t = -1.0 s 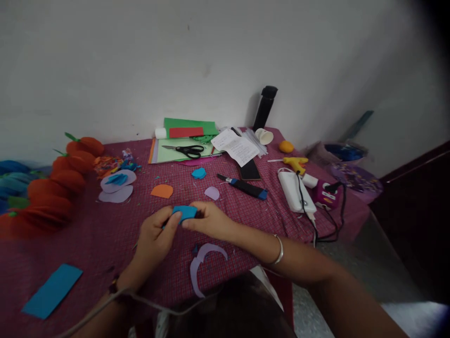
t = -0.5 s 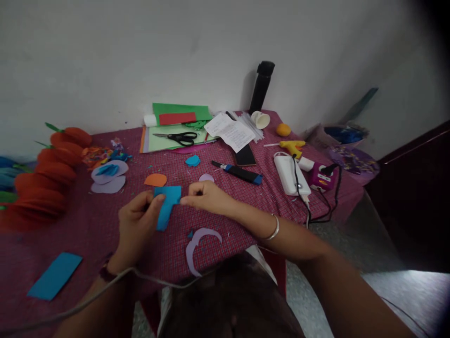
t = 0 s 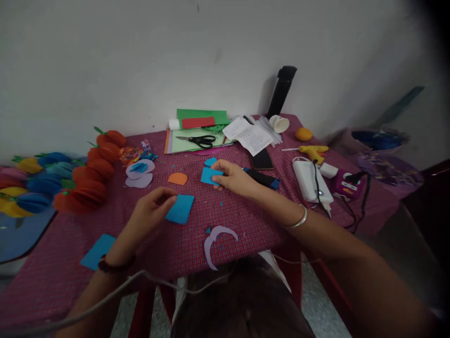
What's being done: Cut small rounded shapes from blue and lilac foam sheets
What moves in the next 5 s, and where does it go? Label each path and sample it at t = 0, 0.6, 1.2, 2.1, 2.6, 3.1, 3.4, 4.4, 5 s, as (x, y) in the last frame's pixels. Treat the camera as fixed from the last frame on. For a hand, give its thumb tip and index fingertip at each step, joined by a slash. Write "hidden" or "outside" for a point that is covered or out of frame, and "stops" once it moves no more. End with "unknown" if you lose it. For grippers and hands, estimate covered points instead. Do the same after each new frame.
small stack of blue foam squares: (210, 176) (207, 195) (204, 191) (201, 184) (199, 183) (200, 185) (200, 186) (203, 186) (206, 188)
single small blue foam square: (180, 202) (167, 202) (194, 194) (196, 181) hidden hidden hidden hidden hidden
left hand: (177, 198)/(178, 197) (169, 205)/(170, 204) (196, 190)/(200, 189) (194, 188)/(193, 192) (191, 185)/(189, 188) (191, 188)/(190, 195) (193, 190)/(193, 196) (197, 189)/(193, 190) (207, 192)/(207, 199)
right hand: (211, 181)/(209, 175) (206, 198)/(208, 198) (208, 193)/(209, 195) (208, 190)/(209, 194) (211, 189)/(210, 192) (211, 178)/(208, 171) (209, 185)/(215, 185) (212, 184)/(215, 185) (206, 187)/(211, 192)

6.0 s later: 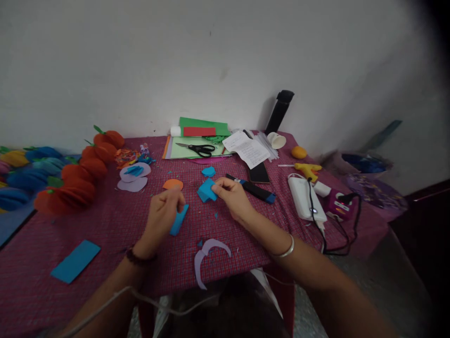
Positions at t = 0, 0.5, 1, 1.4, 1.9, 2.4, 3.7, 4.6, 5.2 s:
small stack of blue foam squares: (207, 190) (221, 177) (221, 177) (217, 183) (212, 191) (211, 193) (207, 202) (206, 196) (202, 191)
single small blue foam square: (202, 195) (206, 192) (204, 194) (199, 184) hidden hidden hidden hidden hidden
left hand: (180, 189)/(182, 208) (205, 197)/(206, 190) (203, 197)/(198, 195) (205, 191)/(199, 188) (209, 200)/(207, 185) (210, 201)/(205, 204) (204, 204)/(203, 208) (201, 189)/(197, 201) (199, 195)/(198, 200)
right hand: (212, 186)/(215, 191) (224, 175)/(227, 179) (223, 176)/(225, 180) (219, 182)/(220, 184) (213, 189)/(215, 192) (213, 191)/(215, 194) (211, 202)/(212, 205) (210, 202)/(214, 201) (211, 190)/(214, 192)

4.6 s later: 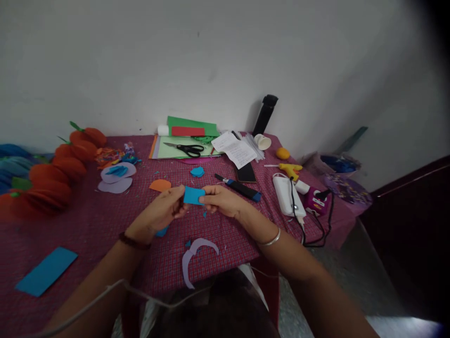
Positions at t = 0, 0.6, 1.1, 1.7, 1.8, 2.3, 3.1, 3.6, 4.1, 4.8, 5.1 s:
small stack of blue foam squares: (194, 196) (191, 192) (202, 195) (193, 194) (193, 193) (222, 169) (220, 170) (206, 181) (201, 182) (199, 185) (199, 187)
small rounded lilac foam piece: (214, 188) (214, 188) (214, 188) (214, 188) (214, 188) (214, 188) (214, 188) (190, 185) (201, 192) (196, 192) (196, 193)
left hand: (189, 189)/(185, 201) (188, 195)/(187, 201) (187, 196)/(190, 193) (192, 194)/(186, 198) (192, 193)/(186, 198) (192, 188)/(192, 189) (200, 185)/(207, 183) (188, 187)/(183, 176) (199, 194)/(194, 198) (197, 192)/(192, 197) (197, 193)/(190, 197)
right hand: (198, 202)/(203, 201) (199, 190)/(203, 192) (200, 196)/(207, 198) (195, 198)/(200, 201) (194, 199)/(199, 200) (221, 173)/(225, 175) (220, 176)/(224, 177) (207, 186)/(211, 186) (205, 190)/(206, 189) (201, 196)/(205, 195) (200, 196)/(204, 196)

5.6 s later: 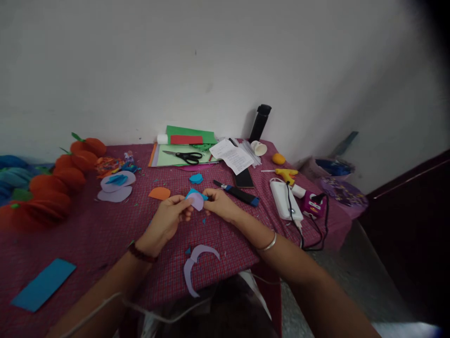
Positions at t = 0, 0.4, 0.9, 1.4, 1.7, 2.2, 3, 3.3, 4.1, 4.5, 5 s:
small stack of blue foam squares: (196, 195) (199, 198) (197, 196) (196, 197) (196, 198) (194, 196) (189, 198) (189, 196) (193, 204) stops
right hand: (199, 205)/(202, 203) (197, 205)/(202, 202) (198, 206)/(201, 205) (198, 208)/(205, 208) (195, 207)/(200, 208) (198, 195)/(199, 208) (201, 198)/(204, 193) (198, 200)/(200, 197) (197, 202)/(202, 204) (198, 201)/(203, 203) (198, 203)/(200, 196)

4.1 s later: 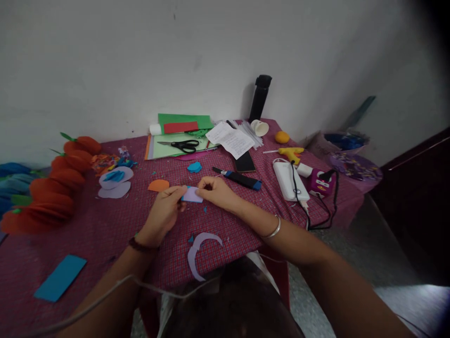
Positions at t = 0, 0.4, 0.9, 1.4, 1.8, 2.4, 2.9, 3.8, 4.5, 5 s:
small stack of blue foam squares: (191, 194) (192, 193) (193, 194) (194, 198) (193, 198) (193, 183) (187, 182) (186, 182) (191, 190) (196, 198)
small rounded lilac foam piece: (193, 194) (193, 193) (194, 195) (194, 199) (193, 199) (197, 187) (189, 184) (190, 185) (196, 193) (201, 202)
left hand: (189, 188)/(187, 196) (190, 188)/(188, 193) (193, 191)/(190, 196) (198, 199)/(196, 203) (197, 200)/(194, 203) (193, 186)/(192, 196) (191, 189)/(188, 194) (190, 190)/(187, 200) (198, 196)/(196, 204) (201, 200)/(197, 206)
right hand: (195, 192)/(200, 193) (195, 191)/(201, 192) (196, 192)/(197, 185) (199, 194)/(198, 198) (200, 196)/(200, 199) (197, 186)/(203, 187) (193, 190)/(198, 187) (197, 183)/(200, 179) (194, 191)/(193, 190) (194, 194)/(198, 197)

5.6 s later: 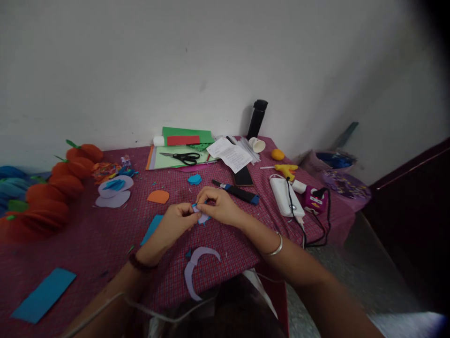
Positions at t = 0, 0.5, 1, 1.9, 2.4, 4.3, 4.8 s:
small stack of blue foam squares: (198, 212) (198, 211) (192, 198) (190, 203) (191, 204) (127, 178) (123, 177)
small rounded lilac foam piece: (201, 216) (202, 216) (193, 200) (192, 203) (193, 205) (124, 179) (122, 179)
left hand: (203, 213)/(197, 221) (202, 214)/(198, 223) (195, 203)/(189, 211) (196, 213)/(192, 218) (198, 213)/(194, 218) (126, 176)/(130, 174) (130, 182)/(121, 189)
right hand: (197, 206)/(201, 211) (199, 206)/(202, 208) (199, 196)/(201, 204) (198, 203)/(200, 196) (197, 200)/(201, 200) (222, 172)/(218, 172) unknown

